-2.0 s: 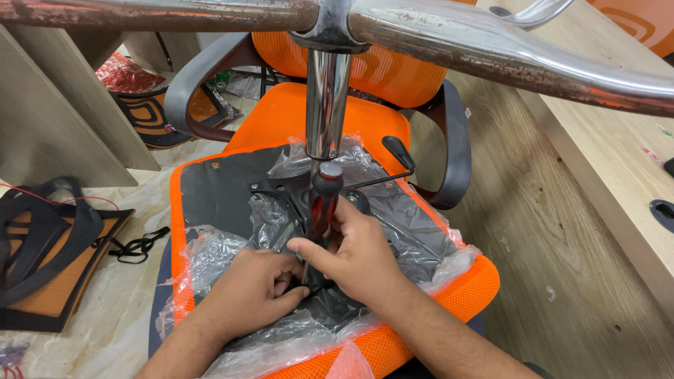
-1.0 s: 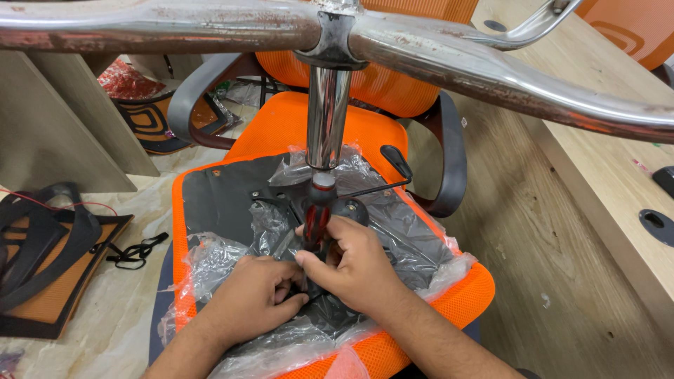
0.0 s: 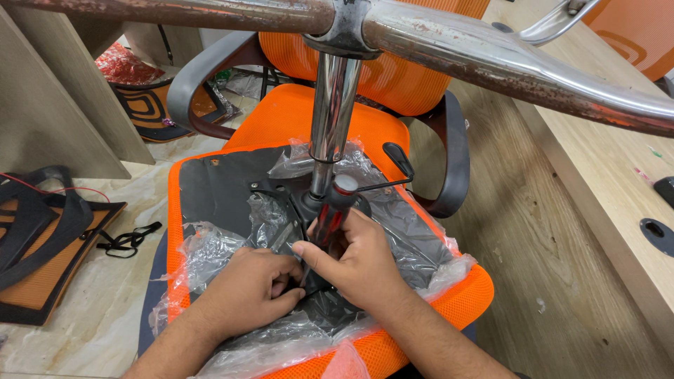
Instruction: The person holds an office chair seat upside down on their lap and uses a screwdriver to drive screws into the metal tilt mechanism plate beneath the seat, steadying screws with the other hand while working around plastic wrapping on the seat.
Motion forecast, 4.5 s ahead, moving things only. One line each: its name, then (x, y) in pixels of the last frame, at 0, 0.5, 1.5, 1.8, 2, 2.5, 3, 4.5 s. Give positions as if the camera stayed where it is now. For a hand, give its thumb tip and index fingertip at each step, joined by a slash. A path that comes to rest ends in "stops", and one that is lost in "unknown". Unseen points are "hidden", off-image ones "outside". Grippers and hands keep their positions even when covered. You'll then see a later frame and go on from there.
red and black screwdriver: (330, 221) (333, 218) (305, 218) (310, 214) (313, 215) (323, 213) (322, 215) (307, 214)
right hand: (299, 248)/(315, 233) (301, 245)/(318, 229) (285, 241)/(307, 228) (288, 238)/(308, 221) (287, 236)/(309, 223) (297, 233)/(319, 224) (299, 237)/(310, 216) (292, 237)/(293, 223)

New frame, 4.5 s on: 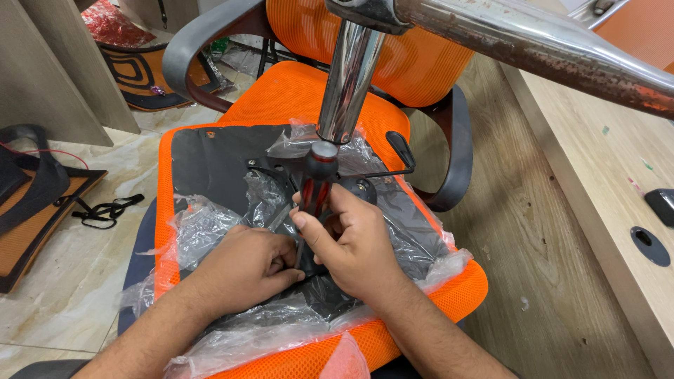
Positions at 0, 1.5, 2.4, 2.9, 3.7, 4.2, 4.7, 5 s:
red and black screwdriver: (315, 195) (310, 195) (331, 194) (338, 198) (327, 198) (331, 201) (321, 202) (335, 204)
left hand: (299, 282)/(285, 269) (301, 284)/(296, 265) (297, 281)/(293, 269) (301, 281)/(290, 267) (304, 268)/(304, 259) (306, 270)/(301, 258) (307, 271)/(294, 261) (306, 270)/(303, 258)
right hand: (298, 217)/(298, 204) (304, 216)/(303, 190) (321, 208)/(321, 174) (311, 213)/(317, 177) (308, 225)/(315, 200) (305, 228)/(310, 204) (303, 231)/(309, 209) (304, 230)/(310, 213)

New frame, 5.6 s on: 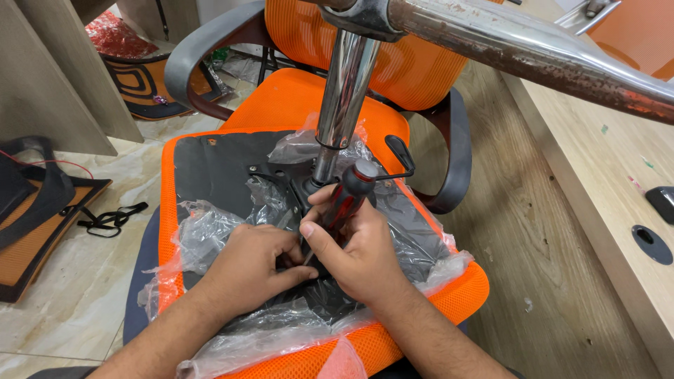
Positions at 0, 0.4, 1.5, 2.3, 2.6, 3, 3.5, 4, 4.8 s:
red and black screwdriver: (342, 207) (346, 207) (330, 203) (335, 199) (332, 191) (328, 199) (325, 199) (329, 196) (309, 202)
left hand: (308, 276)/(295, 265) (308, 276)/(295, 266) (301, 288)/(301, 262) stops
right hand: (307, 229)/(314, 202) (311, 226)/(320, 198) (335, 235)/(316, 199) (315, 214)/(317, 178) (318, 196)/(323, 170) (353, 201)/(331, 165) (324, 192)/(313, 169) (330, 176)/(311, 169) (345, 172)/(299, 191)

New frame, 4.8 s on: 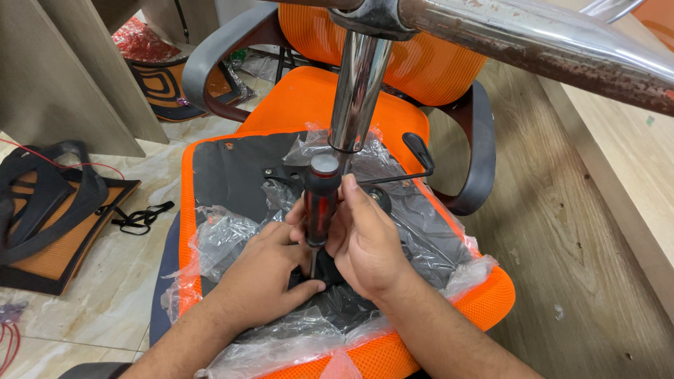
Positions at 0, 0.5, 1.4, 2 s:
red and black screwdriver: (319, 208) (337, 196) (343, 198) (344, 200)
right hand: (356, 177)/(309, 198) (342, 188)/(325, 170) (324, 210)/(329, 172) (321, 214)/(325, 176)

